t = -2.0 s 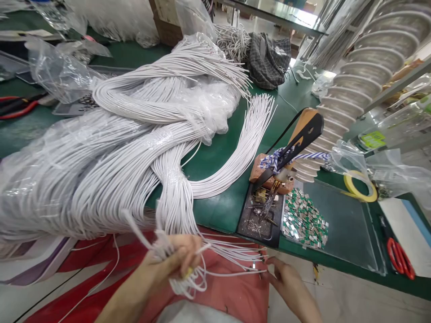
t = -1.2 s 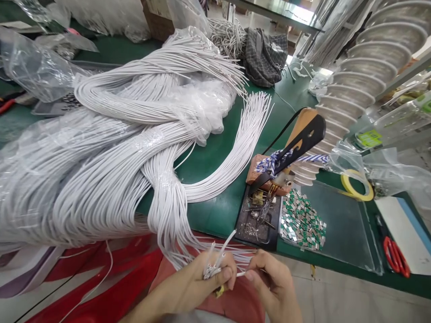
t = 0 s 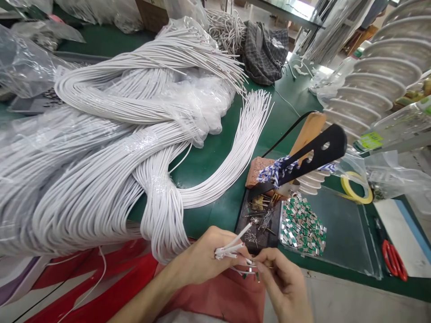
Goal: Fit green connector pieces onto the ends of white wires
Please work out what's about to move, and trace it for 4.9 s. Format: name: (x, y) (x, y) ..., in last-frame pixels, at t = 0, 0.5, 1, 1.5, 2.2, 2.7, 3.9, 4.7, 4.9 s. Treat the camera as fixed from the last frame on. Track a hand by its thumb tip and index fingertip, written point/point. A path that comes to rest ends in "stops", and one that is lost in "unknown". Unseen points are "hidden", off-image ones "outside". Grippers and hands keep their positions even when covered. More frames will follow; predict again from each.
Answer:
bunch of white wires: (228, 250) (229, 247) (226, 242) (226, 239) (233, 237) (232, 237) (231, 235) (225, 237) (232, 239)
small green connector piece: hidden (307, 239) (255, 252) (252, 247) (255, 242) stops
left hand: (248, 260)/(251, 266) (252, 261)/(252, 264) (249, 253)/(246, 260) (246, 245)/(244, 254) (247, 236)/(246, 244) (249, 236)/(246, 248) (249, 236)/(246, 247) (248, 238)/(247, 248) (247, 238)/(245, 253)
right hand: (262, 261)/(257, 267) (308, 238)/(310, 244) (261, 256)/(256, 255) (255, 255)/(253, 253) (264, 243)/(264, 251) (263, 242)/(264, 252) (261, 243)/(262, 252) (257, 242)/(254, 245) (259, 241)/(258, 242)

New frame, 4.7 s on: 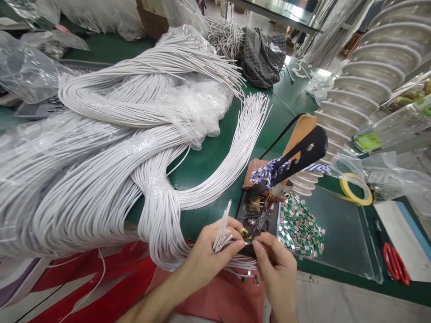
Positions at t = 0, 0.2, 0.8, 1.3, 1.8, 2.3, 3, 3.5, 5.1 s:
bunch of white wires: (222, 239) (228, 241) (228, 245) (226, 236) (225, 235) (212, 252) (207, 255) (217, 283) hidden
small green connector piece: (250, 240) (250, 243) (251, 240) (251, 242) (250, 242) (241, 255) hidden hidden hidden
left hand: (244, 240)/(243, 250) (244, 240)/(242, 255) (243, 242)/(238, 258) (245, 237)/(239, 249) (247, 235)/(241, 250) (236, 252)/(227, 271) (222, 242)/(232, 275) outside/(247, 293) unknown
right hand: (253, 244)/(251, 247) (255, 243)/(254, 244) (255, 246)/(257, 244) (257, 243)/(256, 249) (258, 242)/(258, 251) (243, 265)/(244, 267) (250, 298)/(250, 305) (232, 286)/(224, 289) (247, 276)/(244, 284)

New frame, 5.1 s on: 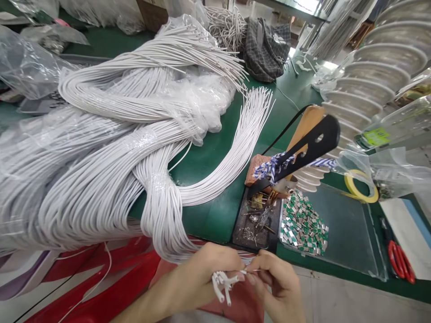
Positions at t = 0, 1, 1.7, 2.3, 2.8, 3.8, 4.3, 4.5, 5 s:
small green connector piece: hidden hidden hidden hidden hidden (279, 236) (251, 246) stops
right hand: (249, 272)/(246, 279) (252, 255)/(248, 263) (252, 255)/(248, 260) (250, 259)/(246, 265) (252, 263)/(252, 277) (286, 243)/(285, 246) (255, 252)/(252, 249) (252, 252)/(249, 252) (253, 250)/(250, 253)

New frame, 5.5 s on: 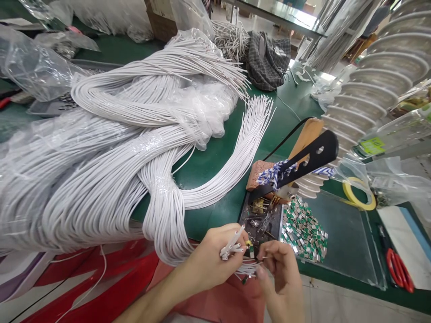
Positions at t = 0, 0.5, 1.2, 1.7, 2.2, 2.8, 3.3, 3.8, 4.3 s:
bunch of white wires: (230, 249) (235, 243) (235, 244) (230, 240) (234, 242) (234, 244) (230, 241) (235, 242) (235, 242)
small green connector piece: (251, 250) (254, 244) (255, 243) (252, 244) (256, 245) (257, 244) (251, 245) (252, 239) (254, 242)
left hand: (239, 249)/(241, 260) (242, 243)/(242, 254) (244, 242)/(246, 253) (244, 239)/(245, 249) (247, 238)/(247, 252) (246, 239)/(248, 252) (242, 240)/(243, 251) (247, 241)/(247, 255) (247, 240)/(246, 254)
right hand: (261, 258)/(264, 256) (262, 245)/(261, 250) (261, 245)/(260, 252) (257, 248)/(256, 249) (265, 250)/(263, 257) (264, 250)/(262, 262) (258, 248)/(257, 254) (257, 243)/(255, 244) (257, 244)/(257, 237)

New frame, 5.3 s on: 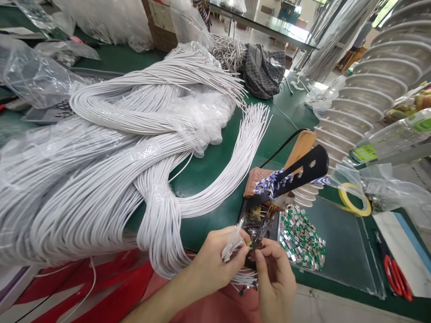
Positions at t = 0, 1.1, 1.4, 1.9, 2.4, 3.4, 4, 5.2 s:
bunch of white wires: (232, 247) (213, 280) (216, 281) (214, 286) (193, 274) (223, 302) (225, 278) (227, 269)
small green connector piece: (252, 252) (242, 279) (246, 288) (244, 278) (295, 278) hidden hidden hidden
left hand: (246, 246)/(244, 260) (235, 276)/(229, 300) (241, 276)/(230, 308) (241, 278)/(238, 314) (222, 264)/(221, 292) outside (244, 277)/(242, 288) (236, 267)/(237, 275)
right hand: (259, 253)/(258, 258) (247, 282)/(245, 282) (252, 287)/(252, 303) (259, 301)/(260, 301) (293, 286)/(294, 290) (239, 305)/(243, 313) (250, 278)/(248, 290) (248, 270)/(246, 281)

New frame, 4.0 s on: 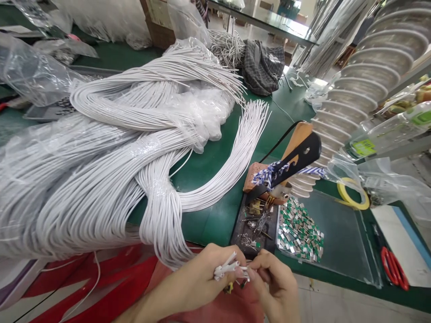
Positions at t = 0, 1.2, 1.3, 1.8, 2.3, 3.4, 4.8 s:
bunch of white wires: (226, 268) (227, 260) (227, 260) (227, 258) (227, 253) (225, 252) (224, 255)
left hand: (244, 267)/(242, 277) (236, 258)/(237, 265) (238, 258)/(238, 265) (242, 259)/(238, 268) (244, 261)/(241, 269) (242, 256)/(240, 266) (242, 260)/(240, 268)
right hand: (249, 268)/(248, 280) (248, 261)/(246, 271) (249, 260)/(246, 269) (249, 260)/(247, 266) (249, 263)/(248, 272) stops

